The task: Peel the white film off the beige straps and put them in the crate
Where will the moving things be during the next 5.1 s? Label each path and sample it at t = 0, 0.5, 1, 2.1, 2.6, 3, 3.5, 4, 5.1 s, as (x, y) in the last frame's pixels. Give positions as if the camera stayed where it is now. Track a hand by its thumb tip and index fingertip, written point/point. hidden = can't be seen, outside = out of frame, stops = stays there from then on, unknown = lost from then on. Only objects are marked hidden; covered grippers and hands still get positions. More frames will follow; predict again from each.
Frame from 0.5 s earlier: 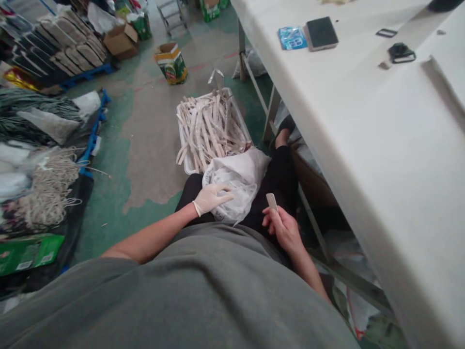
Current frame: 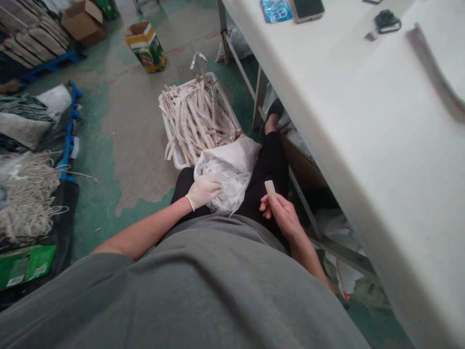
beige strap: (272, 193) (252, 190) (275, 175) (247, 195) (201, 161) (149, 194) (187, 196) (188, 193) (179, 190)
white film strip: hidden (231, 204) (243, 178) (235, 182) (169, 139) (163, 166) (158, 192) (163, 193) (157, 194)
left hand: (222, 191)/(221, 192) (221, 209)/(221, 215) (230, 219)/(233, 216) (236, 181)/(234, 184) (178, 146)/(177, 141) unknown
right hand: (269, 194)/(262, 201) (246, 181)/(238, 182) (268, 124)/(256, 137) (246, 201)/(245, 214) (217, 176)/(214, 165) (161, 195)/(173, 194) (190, 197)/(198, 201) (186, 196)/(200, 201) (179, 192)/(191, 194)

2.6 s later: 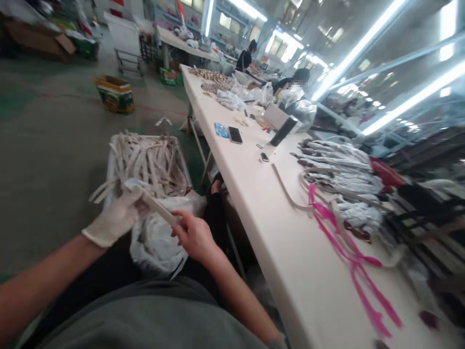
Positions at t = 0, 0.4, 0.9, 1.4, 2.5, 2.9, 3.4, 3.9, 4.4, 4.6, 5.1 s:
beige strap: (161, 210) (83, 244) (127, 249) (128, 245) (115, 241) (118, 239) (118, 238) (129, 238) (129, 244) (126, 239) (100, 292)
white film strip: (135, 185) (113, 210) (82, 243) (87, 245) (71, 246) (81, 242) (87, 240) (100, 237) (98, 238) (94, 246) (88, 269)
right hand: (174, 227)/(172, 215) (104, 245)/(115, 245) (133, 250)/(139, 256) (126, 248)/(142, 256) (113, 244)/(129, 247) (110, 243)/(127, 247) (109, 242)/(128, 247) (129, 243)/(141, 244) (128, 241)/(113, 244) (121, 237)/(111, 244) (178, 247)/(175, 259)

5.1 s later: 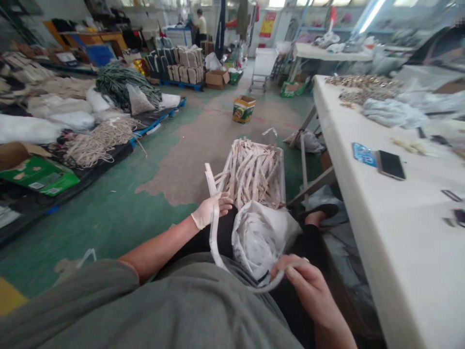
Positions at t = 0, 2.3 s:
right hand: (287, 267)/(278, 276) (269, 213)/(266, 208)

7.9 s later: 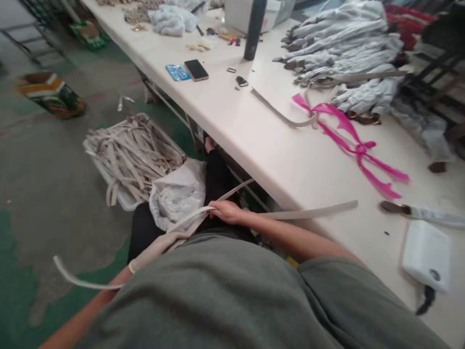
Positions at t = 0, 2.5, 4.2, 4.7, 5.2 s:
bunch of beige straps: (193, 217) (203, 190) (297, 160) (260, 143) (185, 197)
pair of beige straps: (291, 122) (291, 122) hidden outside (291, 130)
right hand: (208, 211)/(206, 215) (306, 138)/(307, 149) unknown

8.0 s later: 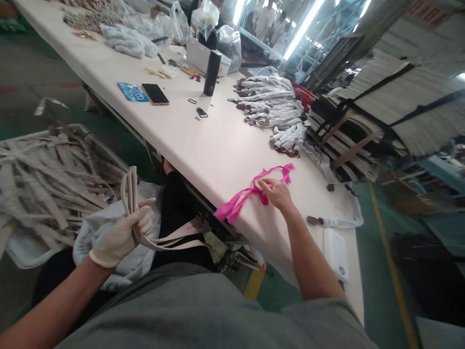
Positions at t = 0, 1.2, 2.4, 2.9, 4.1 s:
bunch of beige straps: (138, 228) (124, 242) (105, 227) (100, 226) (126, 223)
pink fabric ribbon: (253, 190) (174, 197) (133, 217) (129, 219) (144, 225)
left hand: (150, 211)/(152, 204) (138, 228)/(148, 223) (133, 227)/(133, 239) (125, 229)/(131, 238) (139, 247)/(147, 233)
right hand: (257, 181)/(257, 183) (159, 164)/(165, 178) (136, 202)/(136, 212) (138, 202)/(137, 216) (140, 214)/(130, 215)

